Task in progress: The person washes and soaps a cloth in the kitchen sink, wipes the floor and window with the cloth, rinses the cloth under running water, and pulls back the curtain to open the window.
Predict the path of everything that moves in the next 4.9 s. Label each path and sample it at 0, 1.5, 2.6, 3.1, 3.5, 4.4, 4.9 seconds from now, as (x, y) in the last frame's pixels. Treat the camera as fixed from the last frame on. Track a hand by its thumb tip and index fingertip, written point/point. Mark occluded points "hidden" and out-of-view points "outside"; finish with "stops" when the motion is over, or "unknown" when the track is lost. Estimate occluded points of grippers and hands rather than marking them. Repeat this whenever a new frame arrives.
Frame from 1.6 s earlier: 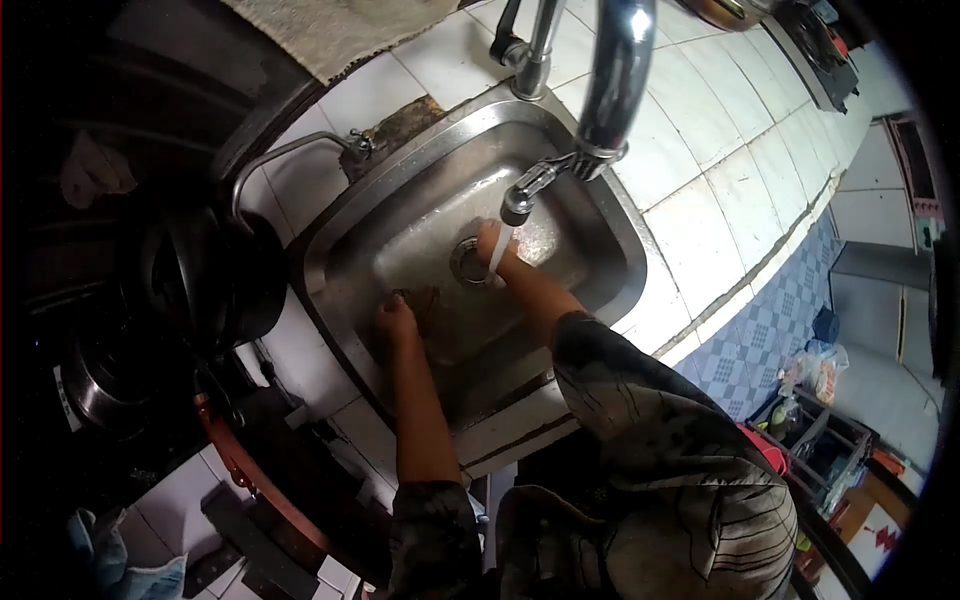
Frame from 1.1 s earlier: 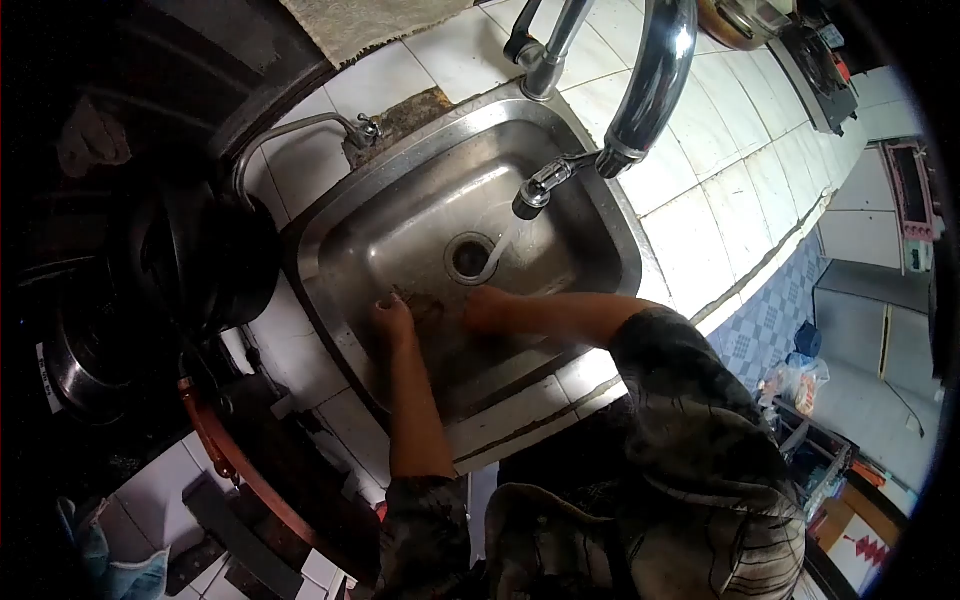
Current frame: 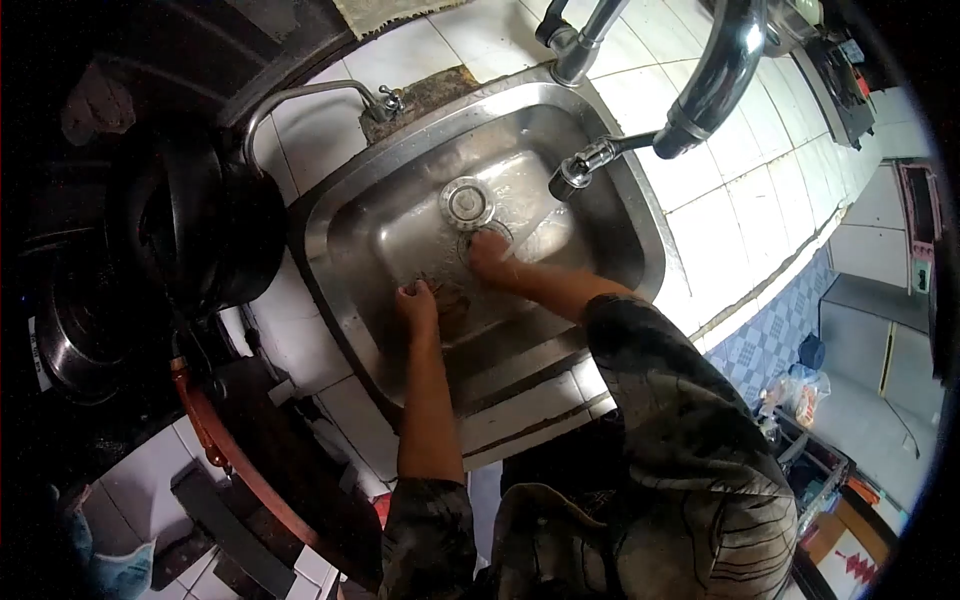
grey-brown cleaning cloth: (444, 304) (453, 307) (451, 320) (453, 317) (490, 287) (427, 281) (450, 279)
round metal sink strainer: (466, 202) (466, 202) (466, 202) (466, 202) (466, 202) (460, 206) (473, 240)
left hand: (420, 274)/(404, 283) (431, 285)/(426, 291) (426, 299)/(423, 304) (428, 294)/(422, 300) (457, 258)/(457, 264) (397, 279)/(409, 281) (424, 264)/(442, 262)
right hand: (482, 258)/(479, 251) (480, 254)/(483, 251) (496, 266)/(498, 266) (495, 259)/(500, 254) (474, 249)/(485, 254) (464, 217)/(463, 207) (470, 243)/(472, 233)

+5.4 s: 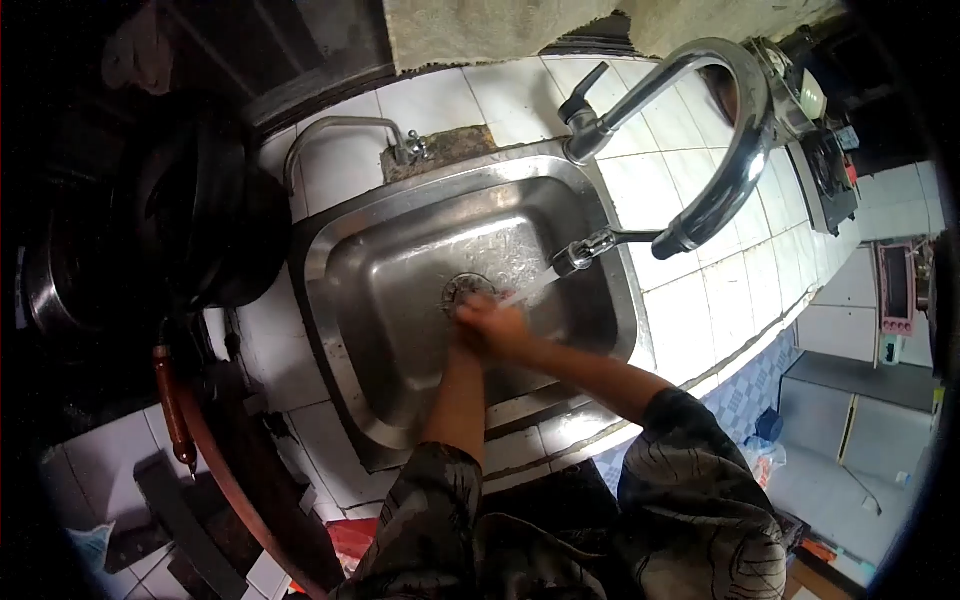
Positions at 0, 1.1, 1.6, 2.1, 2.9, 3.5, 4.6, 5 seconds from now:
grey-brown cleaning cloth: hidden (404, 280) (451, 259) (466, 310) (483, 288) (449, 302) hidden hidden
left hand: (474, 294)/(492, 292) (382, 299)/(375, 287) (399, 317)/(394, 309) (465, 307)/(483, 308) (490, 300)/(487, 281) (483, 285)/(495, 285) (498, 297)/(496, 282) (491, 281)/(494, 286)
right hand: (465, 325)/(468, 311) (411, 301)/(412, 274) (473, 281)/(488, 248) (470, 337)/(468, 322) (499, 305)/(490, 284) (453, 313)/(457, 305) (469, 286)/(472, 275) (475, 274)/(480, 275)

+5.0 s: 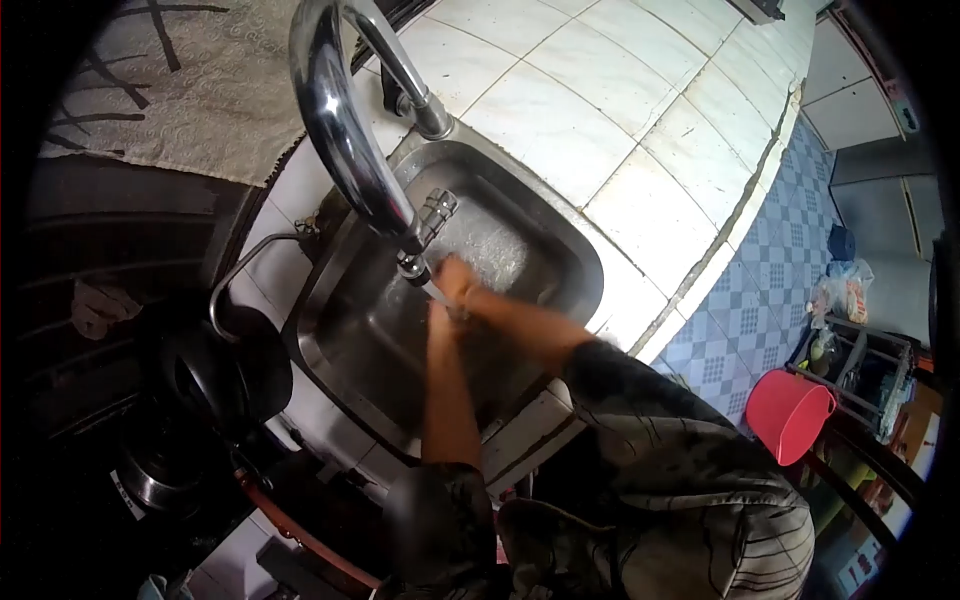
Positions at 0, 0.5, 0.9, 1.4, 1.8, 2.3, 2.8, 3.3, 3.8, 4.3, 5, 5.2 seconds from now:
grey-brown cleaning cloth: hidden (441, 335) (461, 313) (461, 307) (456, 313) (430, 316) (470, 298) (452, 321) (442, 355) (421, 369) (424, 367) (416, 306)
left hand: (452, 277)/(462, 276) (441, 308)/(456, 301) (430, 303)/(468, 292) (480, 303)/(482, 301) (474, 308)/(466, 302) (430, 292)/(444, 276) (441, 301)/(467, 288) (430, 330)/(454, 313) (411, 370)/(444, 340) (444, 357)/(449, 354) (449, 334)/(433, 321) (449, 337)/(432, 323)
right hand: (430, 282)/(439, 278) (441, 347)/(438, 338) (432, 291)/(426, 288) (432, 294)/(424, 293) (436, 285)/(442, 282) (431, 321)/(428, 302) (465, 180)/(468, 179) (379, 36)/(378, 48) (438, 308)/(426, 317) (389, 366)/(385, 363) (402, 302)/(408, 311) (404, 310)/(412, 306)

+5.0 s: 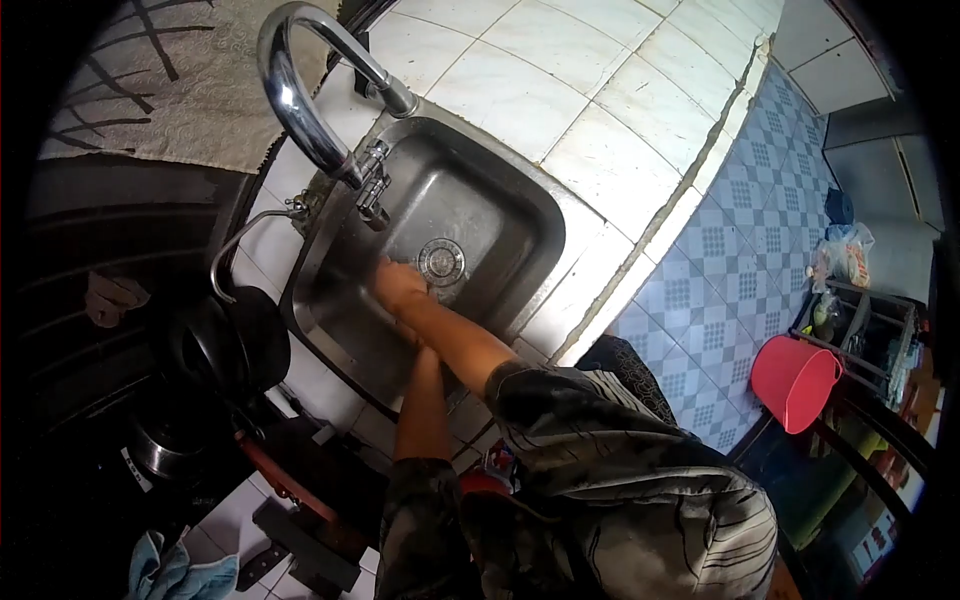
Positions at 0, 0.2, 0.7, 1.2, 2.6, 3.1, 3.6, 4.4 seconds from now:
grey-brown cleaning cloth: (408, 327) (397, 269) (401, 307) (518, 283) (563, 319) (565, 341) (734, 251) (748, 332)
left hand: (431, 295)/(416, 285) (430, 297)/(415, 286) (394, 324)/(377, 324) (434, 388)/(424, 381) (546, 483)/(540, 478) (583, 470)/(579, 467) (646, 454)/(642, 453) (677, 429)/(672, 428)
right hand: (384, 265)/(391, 275) (385, 271)/(394, 269) (402, 282)/(437, 269) (515, 333)/(536, 295) (587, 349)/(580, 314) (560, 376)/(556, 368) (754, 275)/(754, 266) (759, 317)/(753, 317)

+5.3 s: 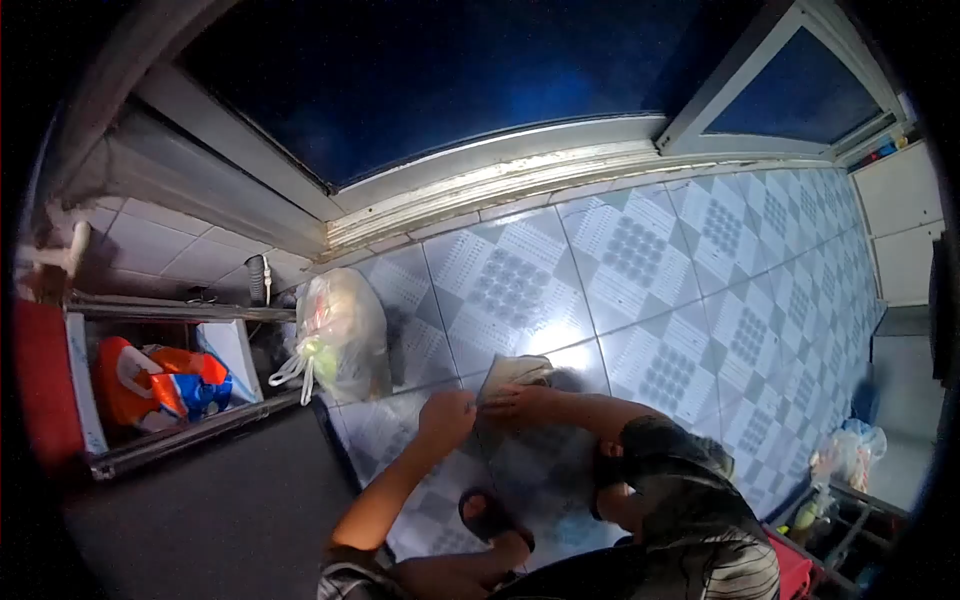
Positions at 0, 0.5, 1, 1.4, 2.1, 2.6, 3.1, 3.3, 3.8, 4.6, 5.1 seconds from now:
grey-brown cleaning cloth: (514, 375) (582, 242) (548, 353) (561, 283) (573, 310) (573, 388) (617, 234) (619, 157) (503, 184) (417, 211) (451, 193)
left hand: (473, 409)/(468, 401) (477, 431)/(472, 419) (502, 456)/(495, 444) (516, 469)/(508, 457) (520, 460)/(515, 446) (520, 465)/(510, 448) (506, 467)/(495, 455) (518, 461)/(505, 449) (557, 398)/(534, 387) (384, 386)/(388, 372) (385, 348)/(388, 333)
right hand: (518, 421)/(497, 417) (546, 250)/(546, 229) (512, 362)/(514, 342) (526, 295)/(522, 278) (545, 321)/(549, 297) (544, 396)/(546, 374) (625, 201)/(626, 193) (615, 158)/(616, 145) (490, 191)/(480, 178) (397, 225)/(385, 207) (452, 214)/(435, 190)

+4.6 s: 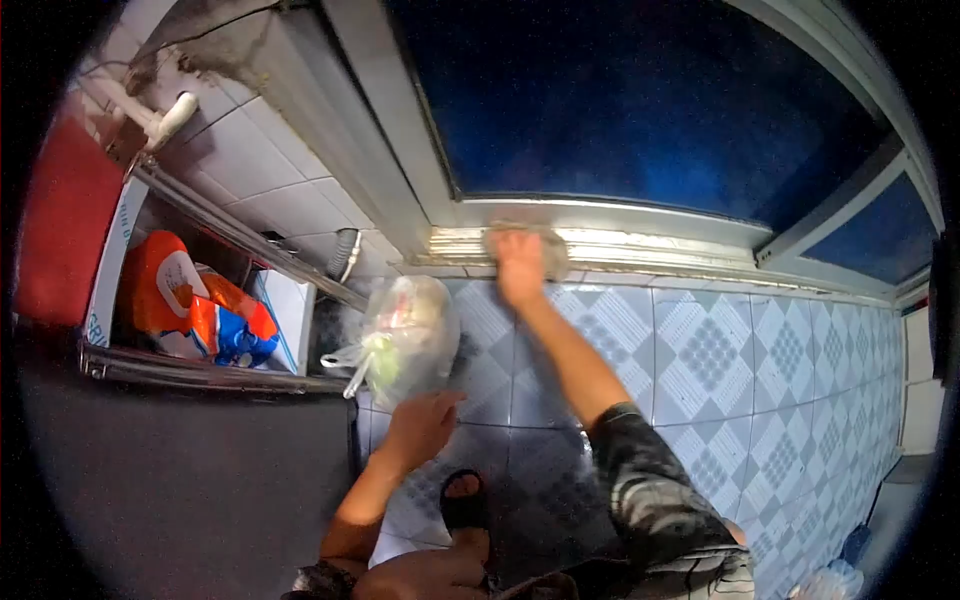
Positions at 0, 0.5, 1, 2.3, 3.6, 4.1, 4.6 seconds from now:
grey-brown cleaning cloth: (533, 250) (572, 245) (632, 158) (536, 194) (275, 121) (497, 271) (528, 306)
left hand: (452, 412)/(460, 399) (472, 374)/(480, 361) (493, 394)/(500, 381) (496, 409)/(501, 393) (496, 428)/(499, 410) (486, 436)/(490, 416) (539, 357)/(536, 318)
right hand: (508, 257)/(502, 234) (566, 265)/(558, 236) (657, 146)/(665, 111) (522, 207)/(508, 195) (293, 123)/(266, 98) (468, 245)/(457, 229) (548, 277)/(525, 251)

